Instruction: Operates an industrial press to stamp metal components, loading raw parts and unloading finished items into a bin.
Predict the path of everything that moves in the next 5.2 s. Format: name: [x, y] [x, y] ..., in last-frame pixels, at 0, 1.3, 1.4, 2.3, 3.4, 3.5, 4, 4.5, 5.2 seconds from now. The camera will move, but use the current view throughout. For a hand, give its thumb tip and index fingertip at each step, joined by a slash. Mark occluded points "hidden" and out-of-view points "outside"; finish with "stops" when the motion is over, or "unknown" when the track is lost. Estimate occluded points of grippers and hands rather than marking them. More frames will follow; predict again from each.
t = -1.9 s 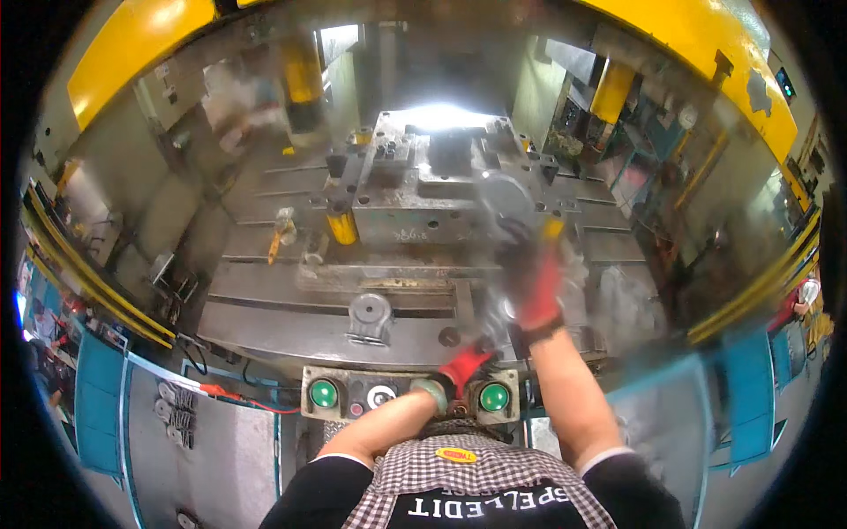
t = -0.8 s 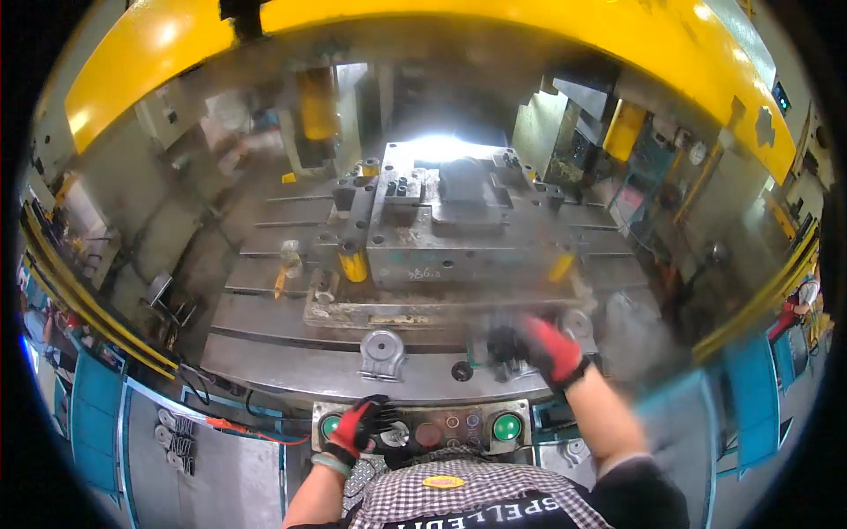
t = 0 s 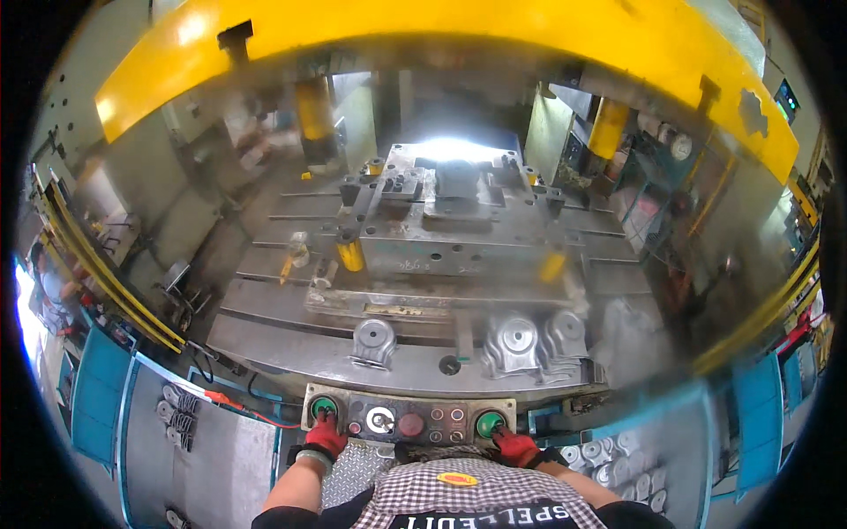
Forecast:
stamped metal bracket: [458, 181] [458, 181] [458, 181] [453, 181] [374, 336] stops
stamped metal bracket: [513, 341] [513, 341] [513, 341] [513, 341] [506, 261] [486, 219] [463, 180] stops
left hand: [349, 434]/[328, 412] [346, 422]/[328, 407] [343, 405]/[332, 397] [453, 155]/[445, 155] [391, 363]/[377, 335] [391, 364]/[377, 337] [344, 373]/[332, 353] [351, 410]/[338, 406] [343, 426]/[330, 408]
right hand: [489, 453]/[493, 435] [487, 449]/[491, 432] [489, 448]/[492, 433] [548, 367]/[520, 360] [557, 303]/[527, 285] [539, 254]/[509, 230] [493, 177]/[476, 159] [479, 379]/[476, 380] [484, 452]/[487, 434]

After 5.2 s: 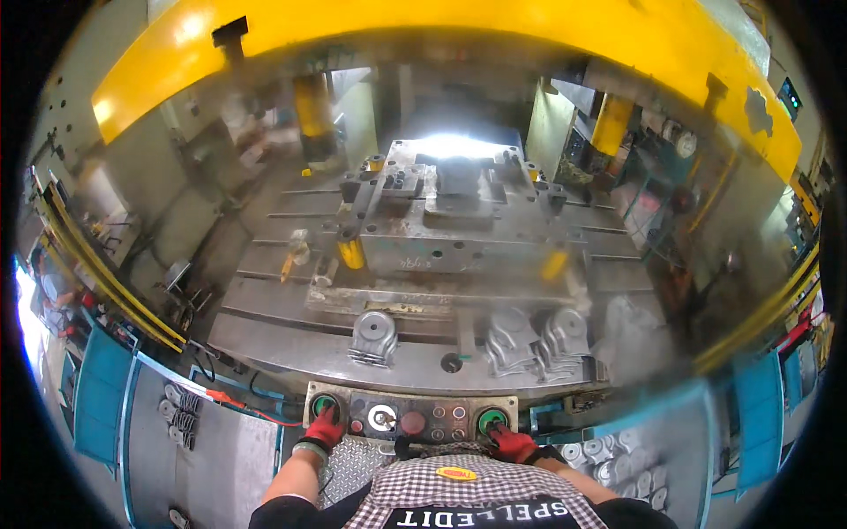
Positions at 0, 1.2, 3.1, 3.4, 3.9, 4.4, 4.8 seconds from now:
stamped metal bracket: [458, 179] [458, 179] [430, 350] stops
stamped metal bracket: [511, 337] [511, 337] [523, 344] [495, 210] [465, 181] stops
left hand: [345, 424]/[331, 405] [362, 383]/[355, 375] [441, 377]/[431, 349] [420, 367]/[410, 342] [336, 375]/[326, 358] [344, 423]/[332, 416] [344, 432]/[323, 411]
right hand: [485, 450]/[488, 431] [485, 444]/[488, 427] [576, 376]/[551, 364] [558, 262]/[534, 232] [497, 180]/[472, 162] [468, 411]/[468, 414] [481, 445]/[485, 432]

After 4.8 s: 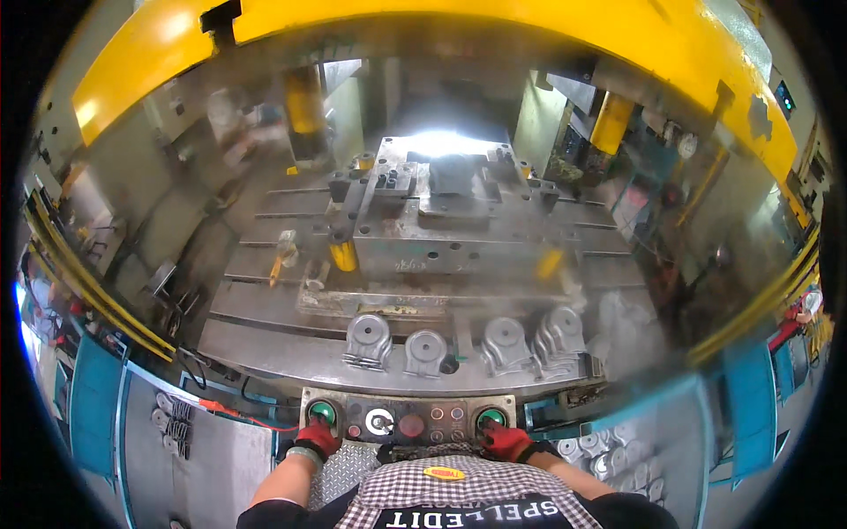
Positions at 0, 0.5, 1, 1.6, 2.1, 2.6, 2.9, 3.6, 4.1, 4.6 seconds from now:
stamped metal bracket: [454, 177] [454, 177] [454, 177] [454, 177] [447, 171] [407, 288] [408, 339] [417, 347] stops
gray cloth rag: [625, 328] [625, 328] [625, 328] [625, 328] [625, 328] [621, 324] [630, 322] [712, 304] [475, 290] [388, 221]
left hand: [341, 436]/[319, 416] [341, 436]/[318, 415] [338, 437]/[318, 414] [416, 294]/[412, 290] [459, 179]/[435, 147] [387, 304]/[396, 292] [421, 361]/[405, 333] [641, 404]/[632, 350] [460, 338]/[467, 309] [368, 219]/[377, 199]
right hand: [480, 444]/[482, 431] [477, 442]/[482, 429] [476, 441]/[479, 427] [492, 436]/[489, 425] [595, 423]/[594, 421] [610, 356]/[616, 350] [636, 344]/[640, 338] [759, 290]/[767, 260] [565, 172]/[554, 150] [449, 81]/[436, 80]

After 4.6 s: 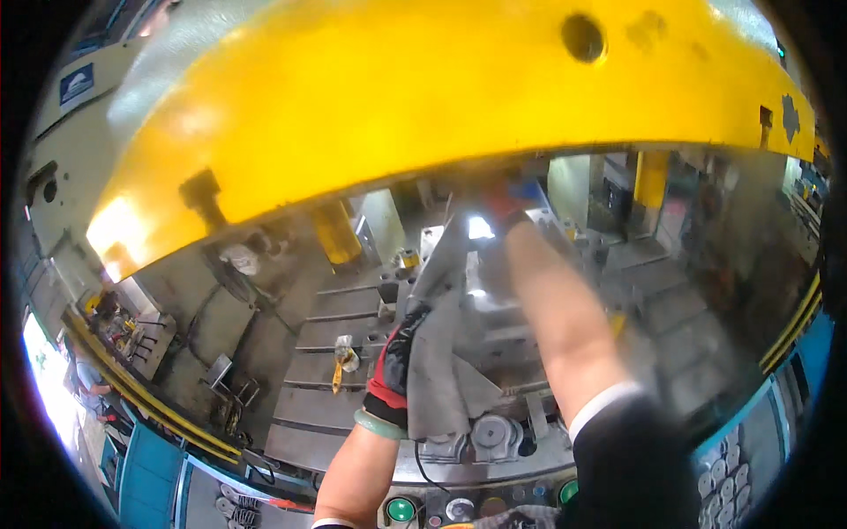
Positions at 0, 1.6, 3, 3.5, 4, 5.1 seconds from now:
stamped metal bracket: [636, 390] [636, 390] [636, 390] [636, 390] [634, 393] [501, 270]
gray cloth rag: [443, 324] [512, 337] [697, 365] stops
left hand: [424, 333]/[429, 309] [489, 324]/[513, 302] [440, 494]/[456, 483] unknown
right hand: [474, 163]/[461, 163] [526, 301]/[518, 266] [670, 392]/[649, 391] [681, 384]/[661, 378] [662, 395]/[646, 387] [530, 248]/[500, 241]

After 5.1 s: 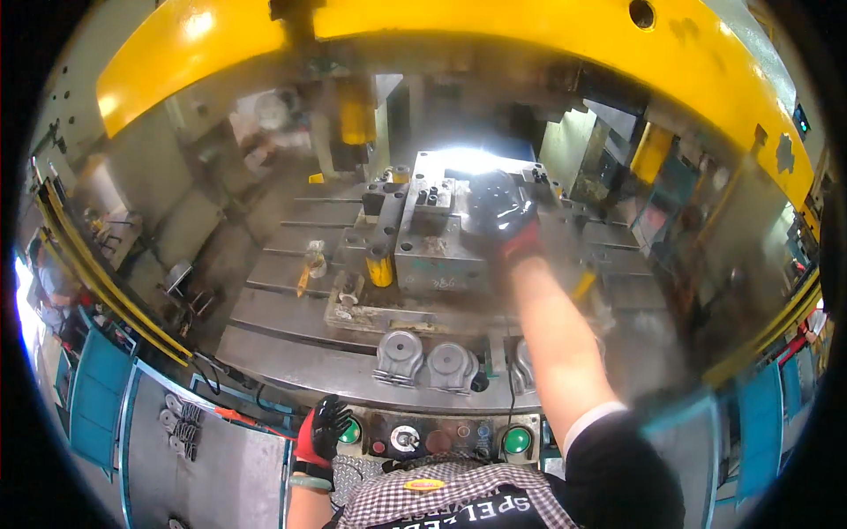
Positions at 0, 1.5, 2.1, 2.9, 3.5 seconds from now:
stamped metal bracket: [494, 200] hidden hidden [490, 203] [449, 291]
left hand: [320, 405]/[333, 399] [365, 442]/[345, 425] [366, 443]/[345, 423] [512, 209]/[486, 175] [418, 287]/[434, 285]
right hand: [527, 185]/[498, 173] [507, 460]/[510, 444] [507, 458]/[511, 442] [572, 442]/[561, 434] [621, 364]/[603, 352]

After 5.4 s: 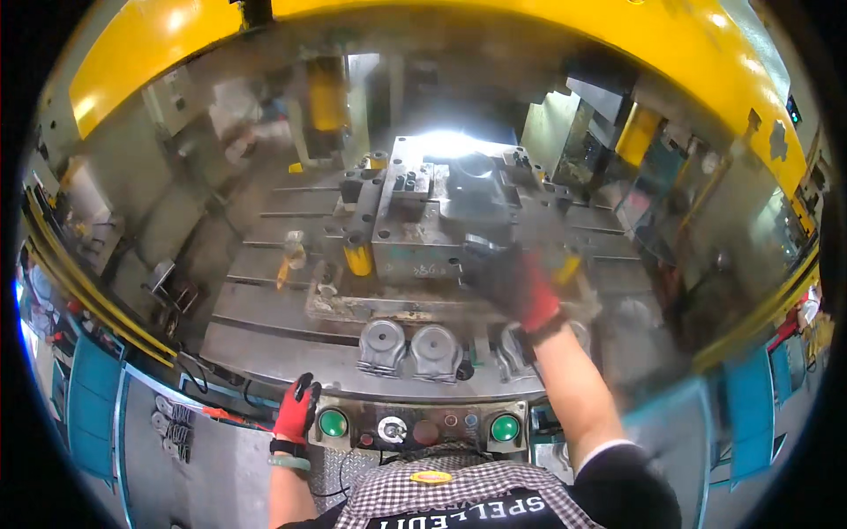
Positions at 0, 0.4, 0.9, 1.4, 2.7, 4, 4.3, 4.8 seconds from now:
stamped metal bracket: [474, 186] [480, 183] [471, 187] [471, 187] [471, 187] [422, 250] [434, 348] [433, 341]
left hand: [310, 387]/[308, 375] [346, 401]/[340, 388] [331, 428]/[316, 416] [349, 438]/[327, 419] [344, 438]/[324, 417] [403, 254]/[416, 243] [414, 355]/[406, 337] [455, 371]/[437, 343]
right hand: [469, 276]/[476, 235] [528, 184]/[490, 175] [490, 333]/[474, 331] [488, 450]/[492, 431] [490, 447]/[491, 430] [608, 345]/[581, 335] [609, 349]/[582, 339] [601, 337]/[590, 327]

